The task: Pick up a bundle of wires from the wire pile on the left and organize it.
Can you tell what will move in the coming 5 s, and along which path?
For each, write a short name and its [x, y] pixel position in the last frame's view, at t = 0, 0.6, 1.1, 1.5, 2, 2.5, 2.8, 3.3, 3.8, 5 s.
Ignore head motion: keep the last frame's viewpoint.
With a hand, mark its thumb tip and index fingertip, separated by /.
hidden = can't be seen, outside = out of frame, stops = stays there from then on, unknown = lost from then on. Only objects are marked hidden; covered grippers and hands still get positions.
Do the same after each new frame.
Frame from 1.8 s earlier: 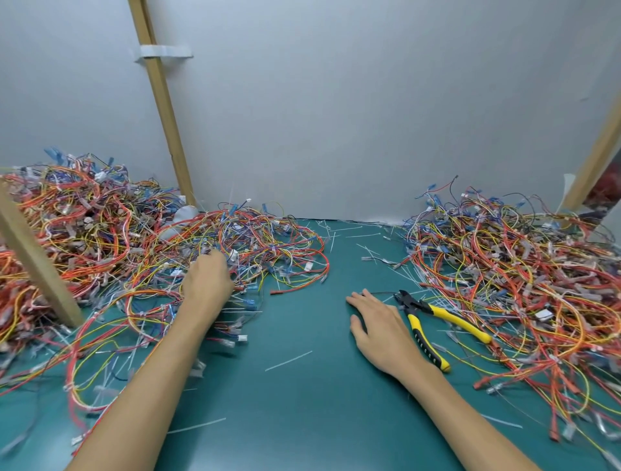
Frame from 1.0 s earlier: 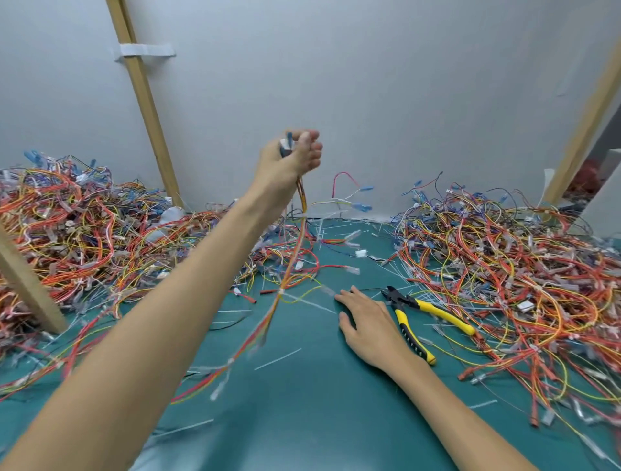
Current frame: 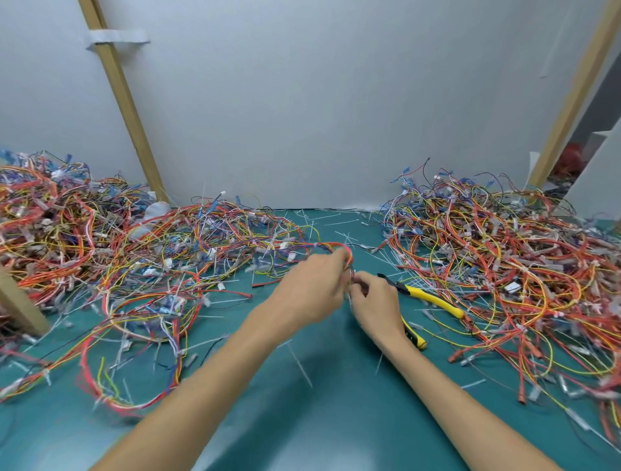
red and yellow wire bundle: [346, 262] [371, 304] [362, 311] [373, 303] [360, 309] [379, 300] [379, 301] [372, 301] [388, 274] [399, 293]
left hand: [350, 271]/[347, 264] [356, 314]/[357, 310] [280, 266]/[276, 261] [306, 236]/[301, 241] [372, 229]/[375, 233] [281, 303]/[289, 302] [246, 303]/[248, 300] [307, 342]/[301, 327] [334, 222]/[350, 240] [338, 271]/[350, 271]
right hand: [358, 286]/[344, 289] [344, 277]/[339, 271] [356, 272]/[353, 268] [396, 252]/[392, 251] [357, 271]/[378, 239] [416, 252]/[426, 246] [432, 247]/[442, 237] [410, 251]/[427, 237] [414, 246]/[413, 237] [408, 243]/[414, 224]

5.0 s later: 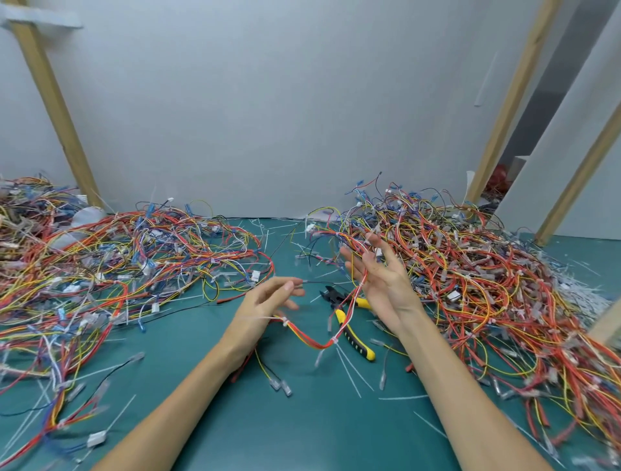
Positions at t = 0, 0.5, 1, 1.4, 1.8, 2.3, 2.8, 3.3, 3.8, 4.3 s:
red and yellow wire bundle: [351, 306] [348, 366] [357, 382] [357, 385] [347, 365] [326, 326] [340, 300] [347, 250] [339, 282] [327, 263]
left hand: [291, 285]/[303, 284] [278, 261]/[287, 263] [278, 263]/[291, 250] [278, 264]/[292, 251] [265, 252]/[276, 238] [279, 213]/[287, 197] [291, 226]/[294, 207] [278, 188]/[284, 211] [307, 200]/[315, 207] [263, 172]/[277, 169]
right hand: [360, 255]/[366, 237] [316, 297]/[314, 274] [303, 321]/[288, 305] [303, 321]/[289, 306] [299, 317]/[310, 284] [302, 300]/[312, 268] [334, 290]/[334, 280] [340, 218]/[338, 214] [309, 272]/[315, 255] [318, 278]/[307, 258]

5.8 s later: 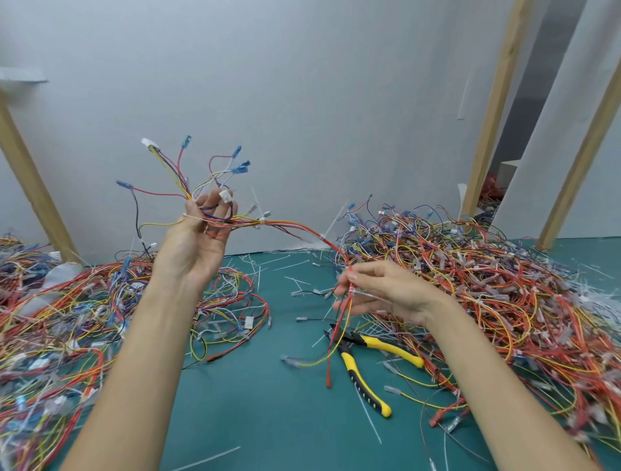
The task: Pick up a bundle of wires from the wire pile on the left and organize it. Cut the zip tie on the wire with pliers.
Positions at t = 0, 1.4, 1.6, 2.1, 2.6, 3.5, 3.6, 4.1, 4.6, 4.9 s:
red and yellow wire bundle: [296, 226] [305, 318] [285, 329] [295, 344] [287, 347] [293, 400] [289, 406] [285, 392] [303, 385] [326, 402]
yellow-handled pliers: [364, 356] [364, 356] [364, 356] [364, 356] [368, 334] [347, 311] [348, 311] [362, 310] stops
left hand: [191, 199]/[211, 195] [287, 238]/[287, 234] [287, 249]/[288, 239] [279, 259]/[282, 263] [256, 264]/[262, 260] [295, 334]/[295, 311] [289, 328]/[290, 301] [296, 327]/[283, 328] [321, 323]/[318, 344] [332, 356]/[335, 366]
right hand: [345, 277]/[338, 286] [266, 401]/[271, 421] [252, 403]/[267, 431] [360, 368]/[379, 334] [362, 363]/[384, 344] [328, 315]/[325, 305] [335, 312]/[330, 303] [347, 312]/[344, 309] [345, 299]/[344, 301] [346, 293]/[343, 307]

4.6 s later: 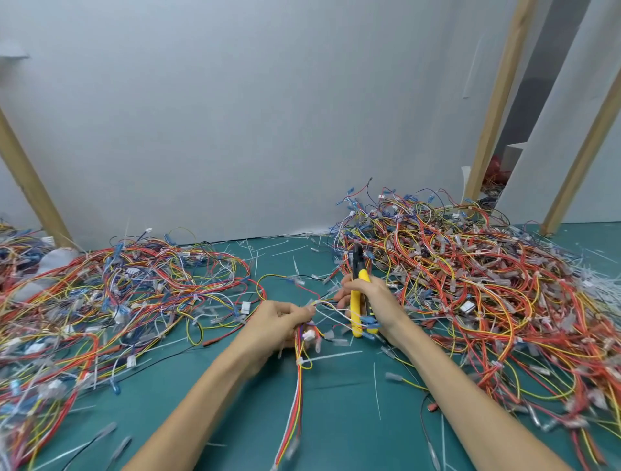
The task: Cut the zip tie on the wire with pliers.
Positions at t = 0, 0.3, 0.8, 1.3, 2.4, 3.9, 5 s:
red and yellow wire bundle: [299, 369] [322, 386] [305, 360] [293, 352] [296, 356] [319, 375] [315, 370]
yellow-handled pliers: [361, 292] [359, 291] [374, 268] [343, 279] [344, 305] [342, 311] [348, 306]
left hand: [318, 308]/[314, 329] [328, 341]/[332, 351] [306, 299]/[303, 320] [285, 292]/[286, 314] [285, 293]/[289, 315] [316, 307]/[302, 321] [313, 304]/[306, 318]
right hand: [343, 284]/[341, 286] [344, 278]/[340, 292] [389, 240]/[369, 252] [333, 279]/[342, 302] [337, 315]/[363, 290] [336, 322]/[362, 317] [341, 323]/[357, 312]

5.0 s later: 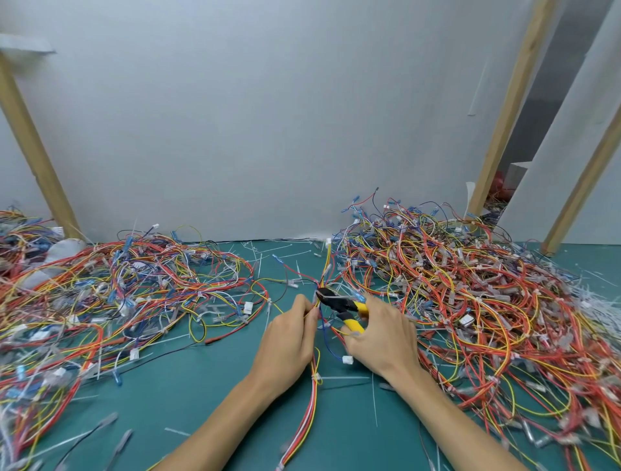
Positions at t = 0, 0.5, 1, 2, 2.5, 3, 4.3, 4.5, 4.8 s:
right hand: [343, 328]/[359, 319] [346, 331]/[360, 325] [352, 332]/[366, 332] [348, 332]/[365, 332] [355, 335]/[367, 332] [352, 333]/[365, 331] [333, 315]/[355, 310] [339, 315]/[355, 312] [345, 318]/[362, 327]

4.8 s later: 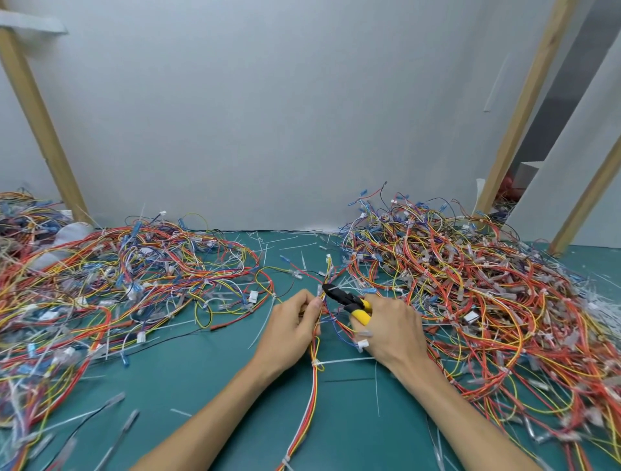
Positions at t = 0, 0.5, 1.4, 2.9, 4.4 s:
red and yellow wire bundle: [315, 361] [311, 355] [295, 372] [292, 283] [275, 369]
yellow-handled pliers: [357, 308] [374, 293] [373, 289] [380, 312] [366, 311]
left hand: [318, 298]/[316, 318] [315, 294]/[311, 315] [304, 344]/[290, 358] [352, 304]/[349, 313] [301, 308]/[294, 305]
right hand: [350, 310]/[366, 319] [364, 299]/[382, 308] [357, 300]/[365, 294] [351, 313]/[362, 300] [343, 320]/[346, 309]

